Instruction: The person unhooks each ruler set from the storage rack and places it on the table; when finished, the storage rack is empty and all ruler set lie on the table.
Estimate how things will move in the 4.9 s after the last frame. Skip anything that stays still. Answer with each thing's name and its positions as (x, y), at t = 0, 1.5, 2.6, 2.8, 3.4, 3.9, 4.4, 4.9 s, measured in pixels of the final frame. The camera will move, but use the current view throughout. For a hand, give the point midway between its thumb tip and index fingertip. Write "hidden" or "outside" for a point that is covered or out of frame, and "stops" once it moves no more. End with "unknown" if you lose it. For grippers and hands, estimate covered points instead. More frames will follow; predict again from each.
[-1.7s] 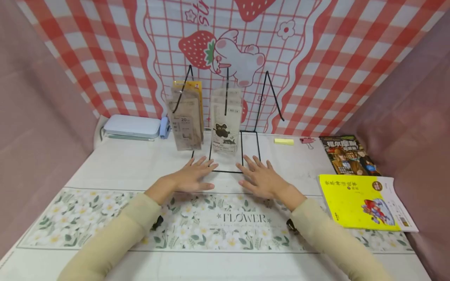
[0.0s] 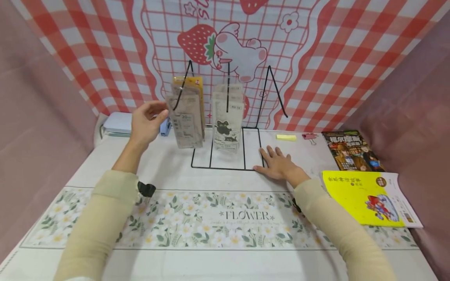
pink ruler set in clear packet: (186, 123) (179, 137) (125, 166) (117, 171) (100, 178) (99, 176) (111, 169) (111, 169)
left hand: (167, 108) (162, 114) (109, 142) (105, 144) (95, 157) (93, 157) (104, 146) (157, 104)

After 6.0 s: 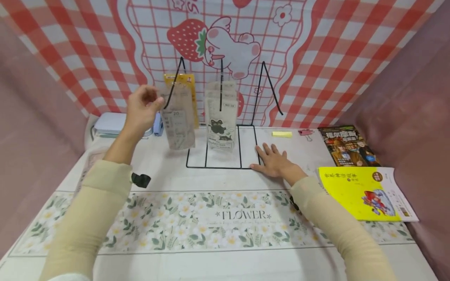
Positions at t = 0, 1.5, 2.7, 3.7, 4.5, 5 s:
pink ruler set in clear packet: (178, 119) (142, 158) (126, 173) (135, 178) stops
yellow duck ruler set: (191, 92) (191, 92) (191, 92) (191, 92) (191, 92) (186, 100)
left hand: (162, 96) (132, 127) (121, 152) (125, 134) (162, 90) (171, 90)

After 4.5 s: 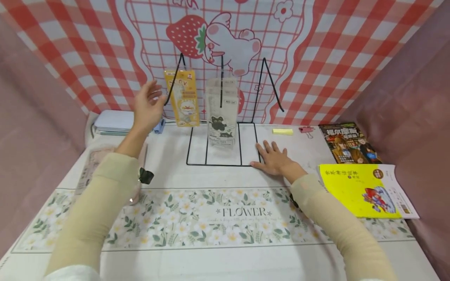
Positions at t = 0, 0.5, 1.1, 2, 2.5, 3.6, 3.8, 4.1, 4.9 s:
yellow duck ruler set: (184, 98) (186, 98) (182, 108) (177, 135) (169, 152) (164, 173) (165, 173) (170, 172) (170, 172)
left hand: (162, 88) (170, 87) (166, 99) (160, 120) (150, 133) (152, 152) (150, 153) (151, 149) (200, 101)

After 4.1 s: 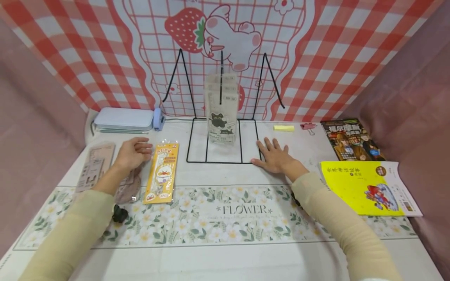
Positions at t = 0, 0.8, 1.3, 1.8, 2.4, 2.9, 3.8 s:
black cat ruler set: (221, 119) (221, 119) (222, 121) (221, 120) (221, 128) (220, 140) (197, 196)
left hand: (151, 146) (199, 98) (207, 93) (205, 95) (205, 101) (200, 113) (186, 161)

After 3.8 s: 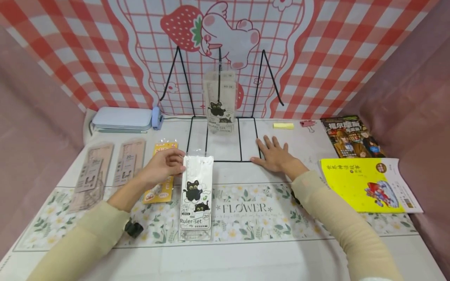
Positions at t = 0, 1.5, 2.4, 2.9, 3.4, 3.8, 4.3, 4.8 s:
black cat ruler set: (196, 197) (191, 208) stops
black cat ruler set: (220, 108) (220, 108) (219, 107) (220, 111) (222, 128) (222, 138) (226, 182) (229, 204)
left hand: (185, 162) (186, 157) (203, 84) (206, 86) (205, 103) (203, 111) (215, 146) (218, 171)

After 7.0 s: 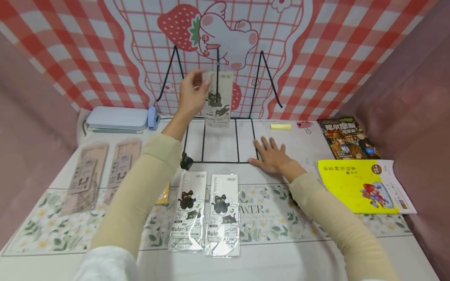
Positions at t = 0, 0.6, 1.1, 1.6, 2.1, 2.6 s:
black cat ruler set: (219, 99) (219, 114) (224, 130) (237, 147) (248, 168) (261, 212)
left hand: (206, 76) (204, 89) (206, 107) (213, 121) (225, 136) (246, 174)

